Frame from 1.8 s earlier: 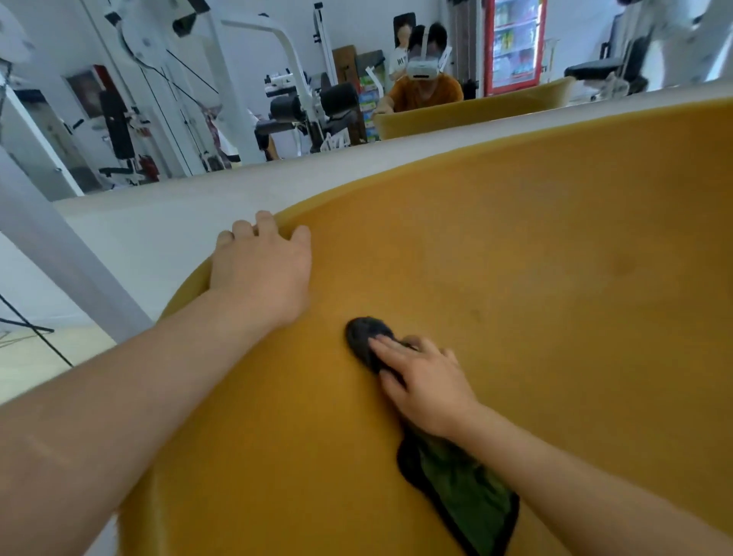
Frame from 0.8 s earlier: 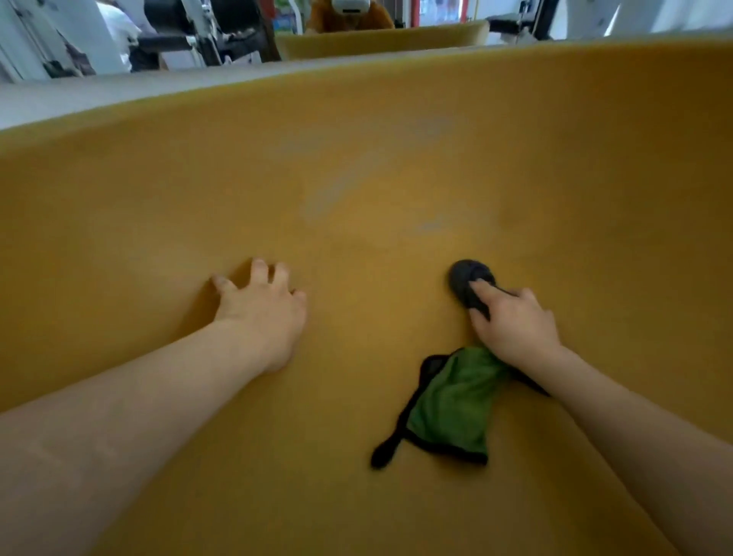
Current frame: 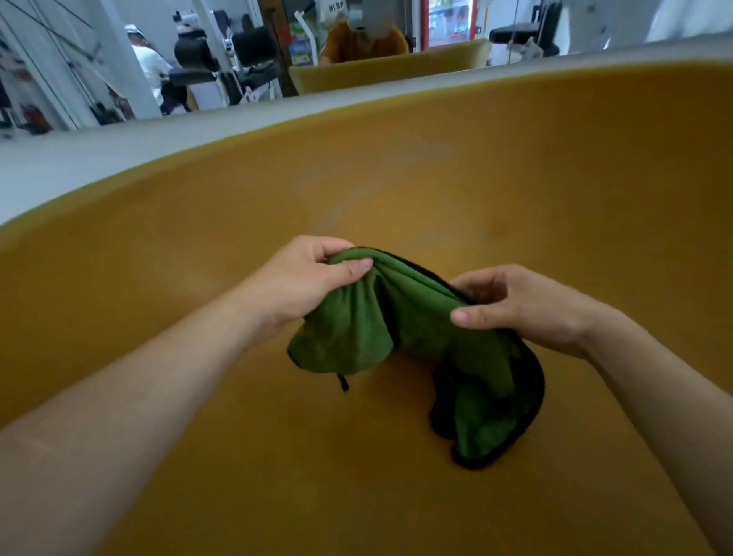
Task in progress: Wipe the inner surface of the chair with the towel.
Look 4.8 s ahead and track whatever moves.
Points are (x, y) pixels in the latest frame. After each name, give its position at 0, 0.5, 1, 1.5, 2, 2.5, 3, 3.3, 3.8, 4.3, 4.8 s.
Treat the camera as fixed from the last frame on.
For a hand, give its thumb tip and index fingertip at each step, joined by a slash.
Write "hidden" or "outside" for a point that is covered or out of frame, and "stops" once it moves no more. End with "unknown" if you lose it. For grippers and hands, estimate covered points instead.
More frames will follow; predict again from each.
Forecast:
green and dark gray towel: (426, 332) (490, 336) (544, 450) (534, 181) (540, 490) (474, 427) (287, 363) (308, 312) (242, 319) (256, 313) (323, 276)
left hand: (376, 261)/(380, 275) (374, 209)/(379, 226) (531, 371)/(529, 365) (516, 117)/(456, 149) (484, 516)/(467, 525) (302, 433)/(320, 405) (80, 332)/(90, 285) (45, 276)/(70, 235) (107, 258)/(95, 202) (199, 185)/(181, 126) (212, 191)/(179, 141)
right hand: (449, 315)/(433, 303) (549, 255)/(533, 254) (611, 309)/(590, 274) outside/(712, 87) (652, 432)/(639, 438) (398, 493)/(363, 448) (200, 345)/(210, 302) (267, 285)/(273, 250) (198, 293)/(196, 248) (217, 314)/(197, 292) (260, 275)/(264, 259)

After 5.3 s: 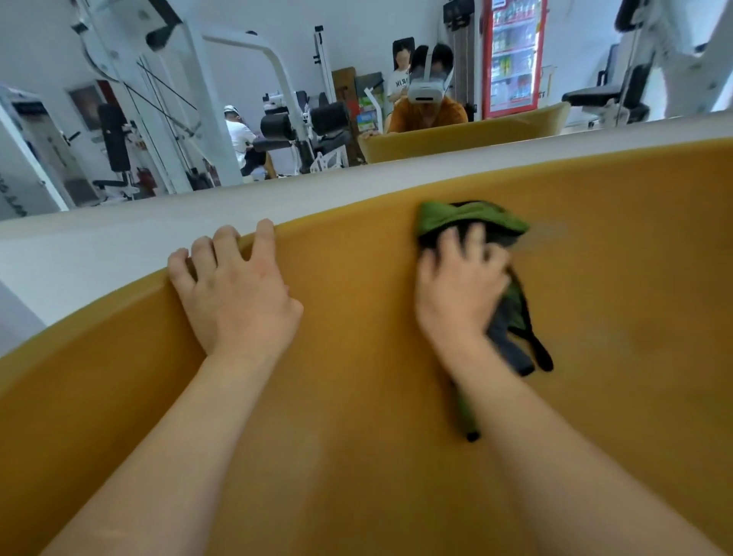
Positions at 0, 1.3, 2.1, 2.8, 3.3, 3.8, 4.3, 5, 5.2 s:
green and dark gray towel: (483, 298) (507, 421) outside outside (589, 424) (478, 351) (518, 360) (504, 341) (548, 324)
left hand: (286, 281)/(264, 220) (337, 265)/(305, 211) (312, 329)/(329, 223) (421, 410)/(411, 310) (530, 508)/(512, 413) (531, 502)/(507, 429) (504, 500)/(511, 433) (388, 262)/(376, 188) (395, 269)/(380, 193)
right hand: (427, 254)/(447, 233) (457, 424)/(444, 391) outside (658, 496)/(660, 465) (512, 377)/(506, 357) (411, 342)/(400, 324) (459, 347)/(441, 320) (459, 294)/(460, 248) (471, 285)/(493, 247)

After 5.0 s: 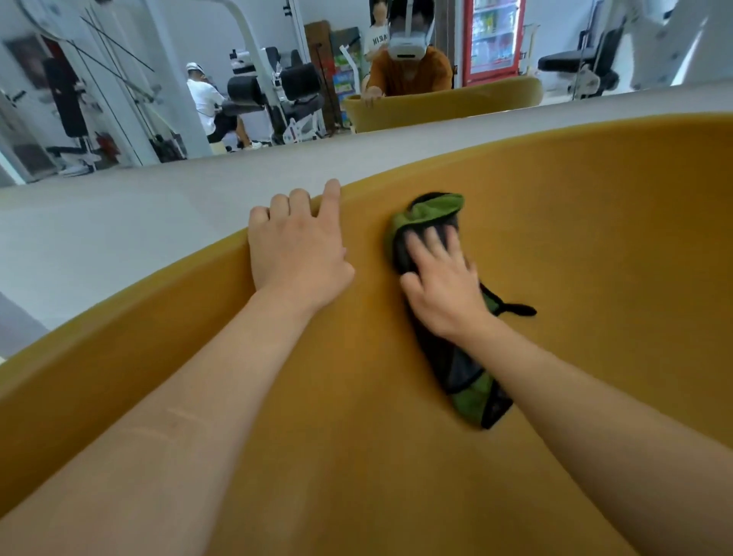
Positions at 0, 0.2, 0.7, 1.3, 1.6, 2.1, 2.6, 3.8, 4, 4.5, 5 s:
green and dark gray towel: (449, 310) (487, 293) (570, 311) (617, 274) (592, 324) (676, 408) outside outside outside outside (719, 251)
left hand: (342, 241)/(329, 172) (349, 248)/(333, 176) (364, 247)/(347, 164) (418, 238)/(405, 153) (512, 359)/(513, 298) (570, 399)/(552, 351) (687, 423)/(695, 380) outside outside outside outside/(714, 133)
right hand: (410, 268)/(413, 226) (422, 260)/(443, 225) (555, 276)/(563, 234) (582, 244)/(562, 212) (561, 311)/(526, 297) (609, 419)/(567, 392) (694, 441)/(643, 427) outside outside outside outside

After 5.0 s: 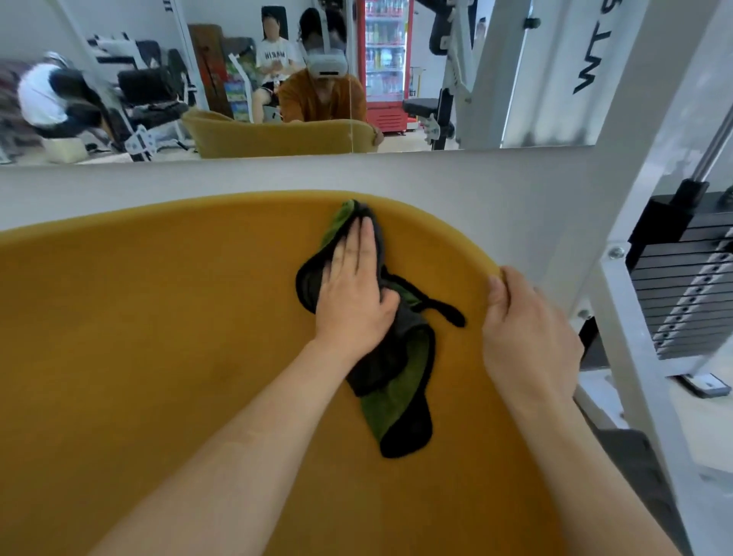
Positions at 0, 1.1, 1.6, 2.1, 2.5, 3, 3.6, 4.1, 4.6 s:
green and dark gray towel: (372, 327) (215, 371) (224, 427) (119, 321) (226, 277) (200, 301) (140, 269) (91, 297) (168, 356)
left hand: (388, 283)/(362, 215) (220, 332)/(192, 275) (231, 330)/(257, 319) (8, 293)/(14, 215) (45, 300)/(4, 214) (75, 309)/(7, 211) (54, 270)/(3, 216) (41, 268)/(0, 214) (45, 280)/outside
right hand: (500, 272)/(502, 267) (359, 220)/(374, 183) (182, 412)/(198, 315) (35, 339)/(45, 282) (166, 287)/(191, 240) (172, 280)/(172, 241) (90, 209)/(106, 192) (26, 255)/(36, 222) (131, 337)/(138, 291)

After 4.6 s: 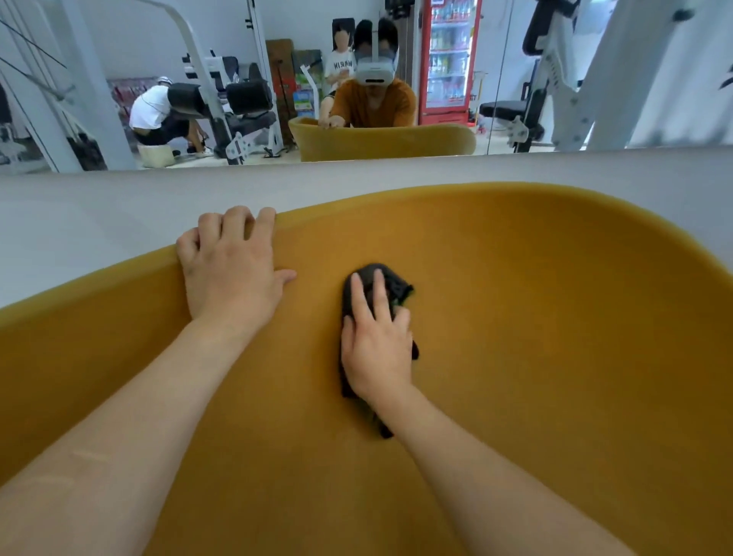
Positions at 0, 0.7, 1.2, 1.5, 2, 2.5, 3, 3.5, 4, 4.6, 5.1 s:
green and dark gray towel: (376, 338) (602, 425) outside outside outside outside outside outside (701, 309) (704, 259) (603, 241)
left hand: (295, 262)/(267, 205) (408, 453)/(408, 400) (531, 493)/(512, 447) outside outside outside outside outside outside outside (638, 201)/(618, 176)
right hand: (343, 318)/(349, 277) (581, 395)/(537, 367) (619, 514)/(578, 468) outside outside outside outside outside (721, 373)/outside outside (722, 269)/(732, 198)

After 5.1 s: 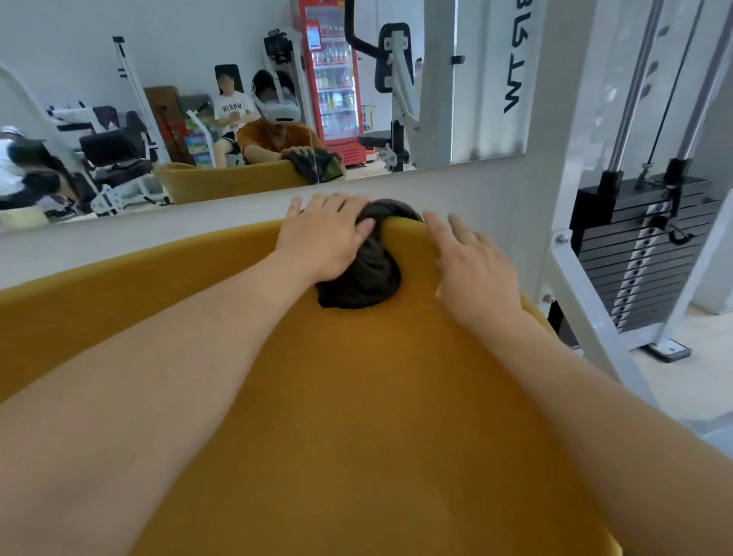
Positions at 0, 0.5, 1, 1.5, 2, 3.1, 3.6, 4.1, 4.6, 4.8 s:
green and dark gray towel: (361, 254) (303, 259) (262, 259) (132, 288) outside outside hidden hidden hidden hidden
left hand: (368, 218)/(362, 198) (320, 225)/(318, 202) (292, 223)/(293, 204) (159, 251)/(166, 223) outside unknown
right hand: (437, 264)/(427, 207) (351, 253)/(347, 208) (330, 258)/(327, 203) (232, 248)/(212, 194) (17, 328)/outside unknown

